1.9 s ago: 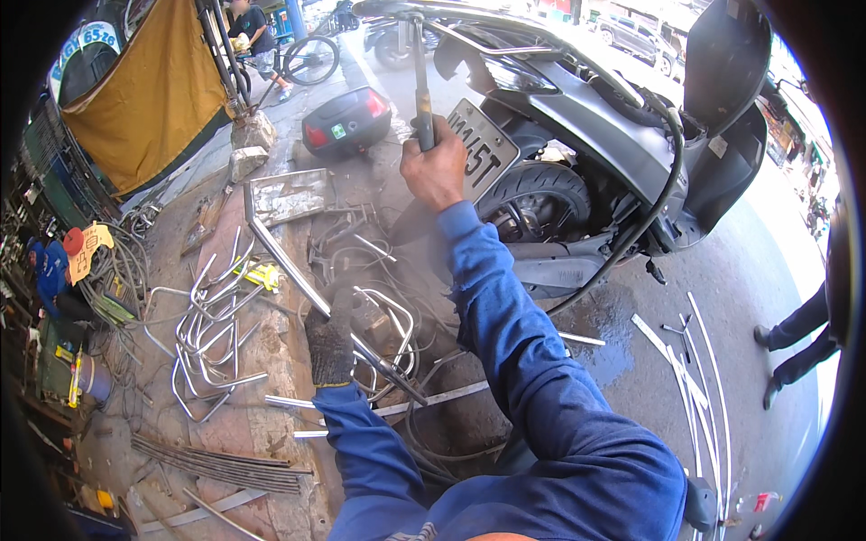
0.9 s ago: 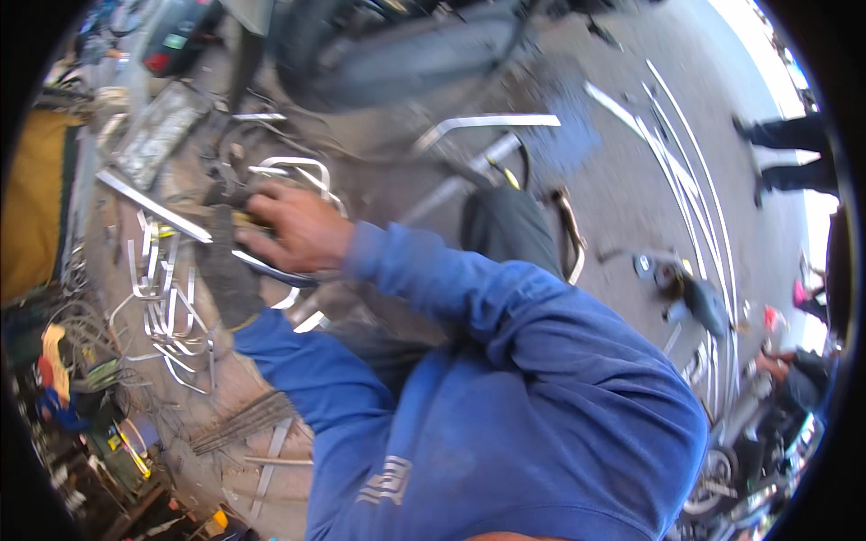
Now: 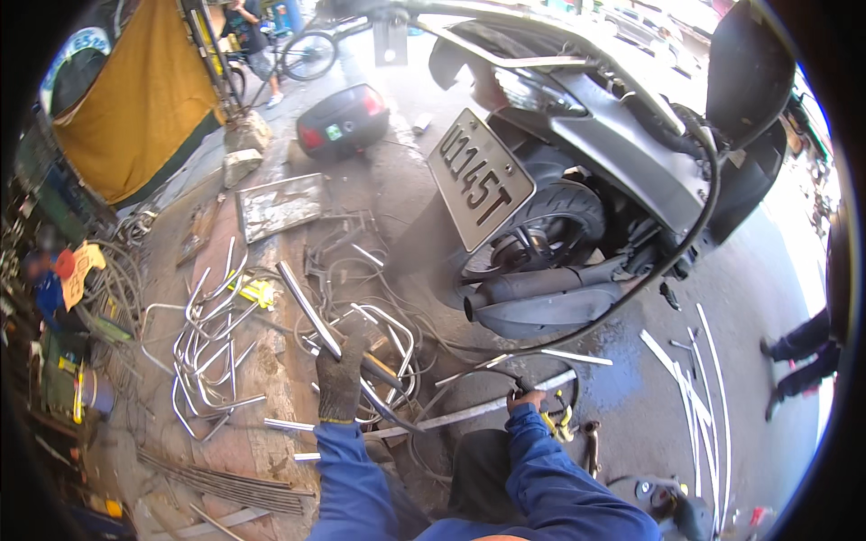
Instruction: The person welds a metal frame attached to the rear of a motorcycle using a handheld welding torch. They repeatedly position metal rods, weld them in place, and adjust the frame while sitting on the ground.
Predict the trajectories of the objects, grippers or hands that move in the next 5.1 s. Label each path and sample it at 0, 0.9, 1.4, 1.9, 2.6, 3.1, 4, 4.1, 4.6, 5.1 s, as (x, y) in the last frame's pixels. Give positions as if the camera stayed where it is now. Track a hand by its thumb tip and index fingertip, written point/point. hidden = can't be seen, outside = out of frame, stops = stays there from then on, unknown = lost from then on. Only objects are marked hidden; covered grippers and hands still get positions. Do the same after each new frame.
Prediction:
yellow and black welding electrode holder: (552, 419) hidden outside (599, 9) (556, 15) (558, 20) (552, 13) outside (549, 1) (578, 41)
bent stainless steel tube: (332, 345) (233, 441) outside outside outside stops
small yellow-handled chipping hammer: (368, 365) (268, 438) (435, 533) outside (501, 538) (493, 534) (486, 540) stops
left hand: (358, 338)/(355, 332) (247, 417)/(237, 415) (385, 521)/(391, 525) outside (470, 537)/(448, 536) (461, 532)/(441, 532) (449, 538)/(434, 539) (449, 538)/(436, 539) stops

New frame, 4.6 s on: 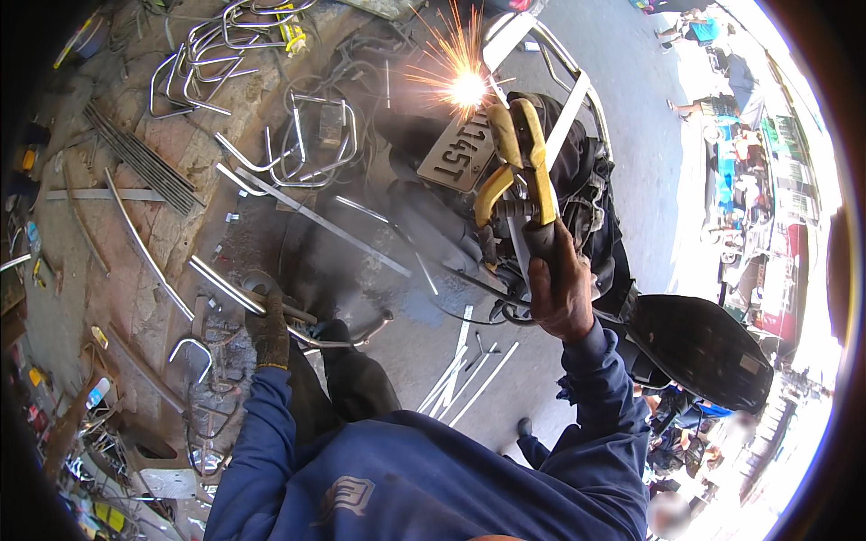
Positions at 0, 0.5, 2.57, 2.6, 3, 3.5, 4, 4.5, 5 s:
yellow and black welding electrode holder: (528, 183) (500, 205) (495, 196) (496, 193) (504, 194) (482, 213) (499, 195) stops
right hand: (539, 263)/(552, 210) (542, 255)/(543, 217) (527, 255)/(535, 215) (528, 254)/(536, 214) (531, 261)/(542, 218) (527, 263)/(531, 225) (528, 259)/(538, 219) stops

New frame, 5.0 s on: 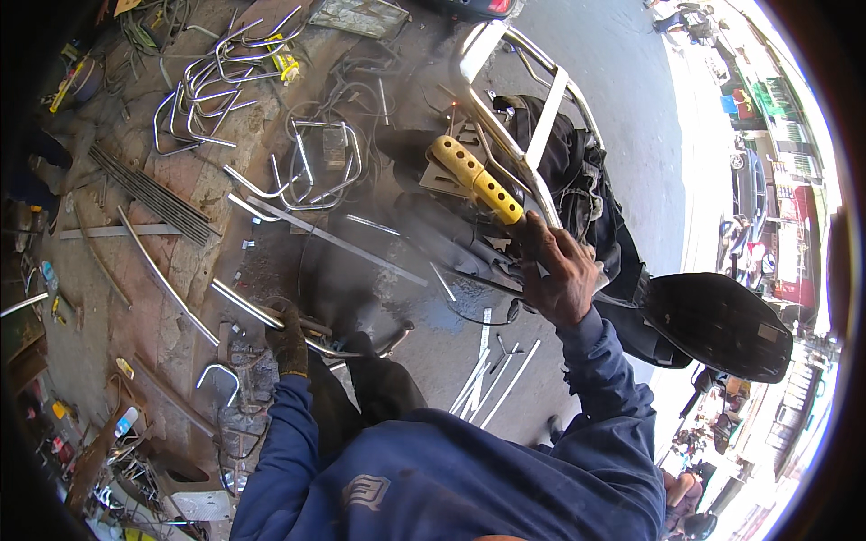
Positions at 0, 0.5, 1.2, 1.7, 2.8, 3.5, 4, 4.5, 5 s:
yellow and black welding electrode holder: (492, 193) (475, 209) (493, 194) (479, 210) (495, 196) (495, 190) (494, 197) (501, 189) (497, 186)
bent stainless steel tube: (291, 333) (294, 331) (291, 331) (292, 333) (290, 329) (290, 331) (289, 329) (290, 329) (273, 341)
small yellow-handled chipping hammer: (303, 322) (306, 320) (304, 321) (304, 323) (303, 318) (303, 320) (302, 319) (302, 319) (281, 330)
left hand: (291, 306)/(286, 308) (295, 307)/(290, 307) (292, 306)/(289, 310) (292, 307)/(290, 312) (291, 305)/(288, 308) (291, 304)/(288, 308) (290, 304)/(287, 307) (291, 302)/(290, 309) (270, 312)/(266, 316)

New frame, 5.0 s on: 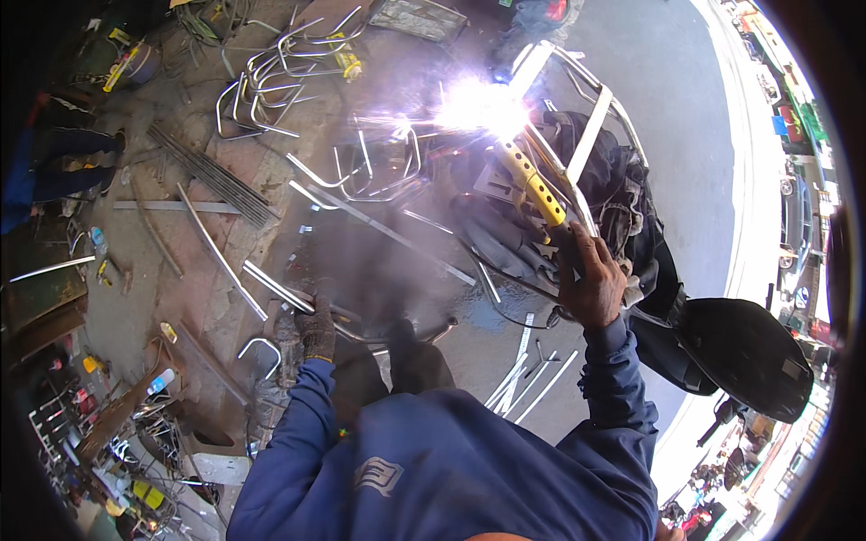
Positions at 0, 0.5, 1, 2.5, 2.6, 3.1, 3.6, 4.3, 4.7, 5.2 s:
yellow and black welding electrode holder: (541, 196) (482, 250) (404, 86) (250, 150) (253, 124) (406, 53) (523, 68) (464, 131) (478, 142) (484, 136)
bent stainless steel tube: (322, 319) (199, 308) (157, 70) outside outside (634, 19) (638, 65) (576, 160) hidden hidden
small yellow-handled chipping hammer: (332, 310) (205, 288) (175, 60) outside outside (617, 8) (631, 49) hidden hidden hidden
left hand: (323, 292)/(318, 296) (188, 278)/(184, 269) (168, 45)/(172, 48) outside outside (626, 18)/(626, 25) (631, 64)/(632, 65) (574, 145)/(579, 144) (558, 152)/(562, 152) (594, 150)/(593, 159)
right hand: (568, 257)/(576, 226) (485, 309)/(496, 294) (454, 143)/(384, 143) (284, 125)/(244, 144) (292, 102)/(243, 113) (434, 48)/(391, 53) (530, 49)/(505, 57) (477, 121)/(463, 119) (487, 130)/(474, 132) (528, 132)/(517, 141)

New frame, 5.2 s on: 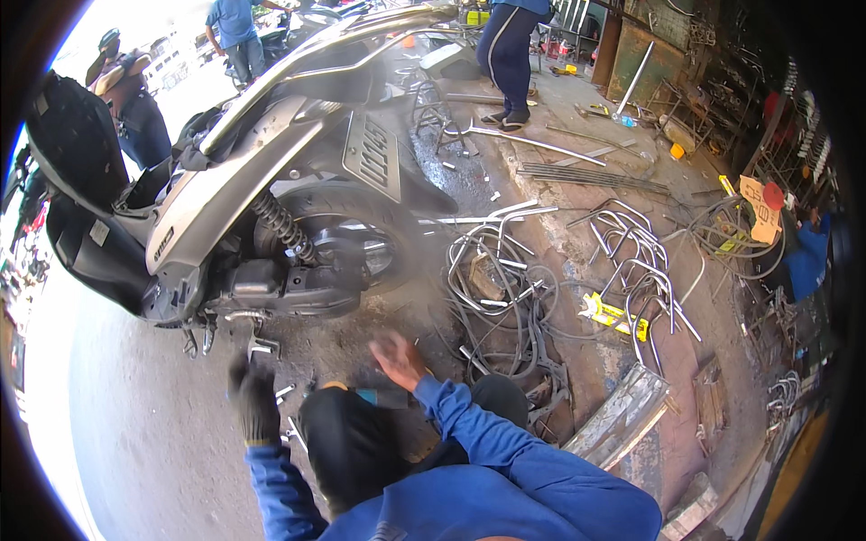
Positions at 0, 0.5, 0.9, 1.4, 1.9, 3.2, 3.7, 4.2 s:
small flat metal bracket plate: hidden (452, 193) (462, 149) (428, 63) (420, 46) hidden hidden hidden
left hand: (258, 369)/(255, 356) (435, 194)/(428, 162) (443, 168)/(439, 146) (418, 71)/(421, 70) (413, 61)/(407, 59) (425, 58)/(417, 67) (423, 48)/(434, 59) (417, 53)/(412, 56)
right hand: (367, 349)/(374, 328) (465, 199)/(456, 197) (456, 164)/(463, 158) (431, 80)/(436, 78) (430, 52)/(427, 53) (523, 344)/(526, 343) stops

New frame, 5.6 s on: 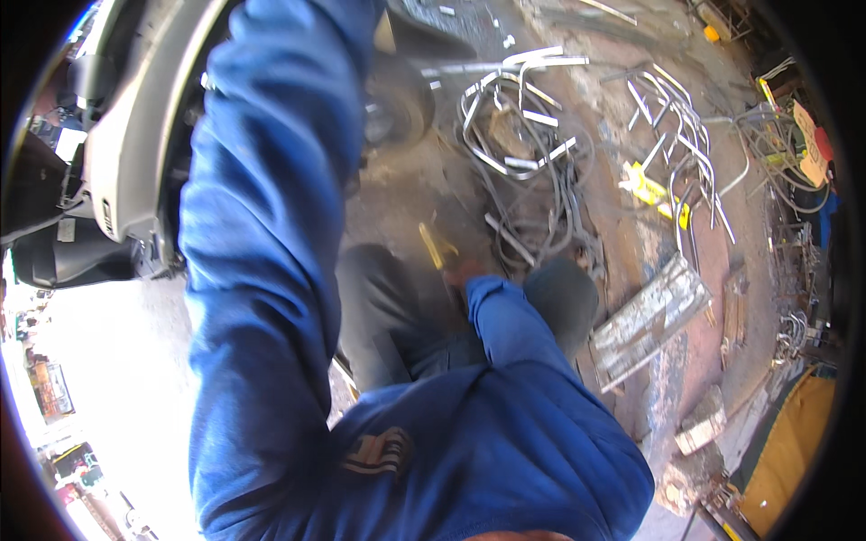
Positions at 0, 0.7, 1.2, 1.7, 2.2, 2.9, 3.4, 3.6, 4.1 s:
yellow and black welding electrode holder: (438, 257) (483, 176) hidden hidden hidden hidden hidden hidden hidden
right hand: (443, 274)/(462, 267) (470, 215)/(487, 208) (668, 82)/(655, 39) (549, 13)/outside outside outside stops

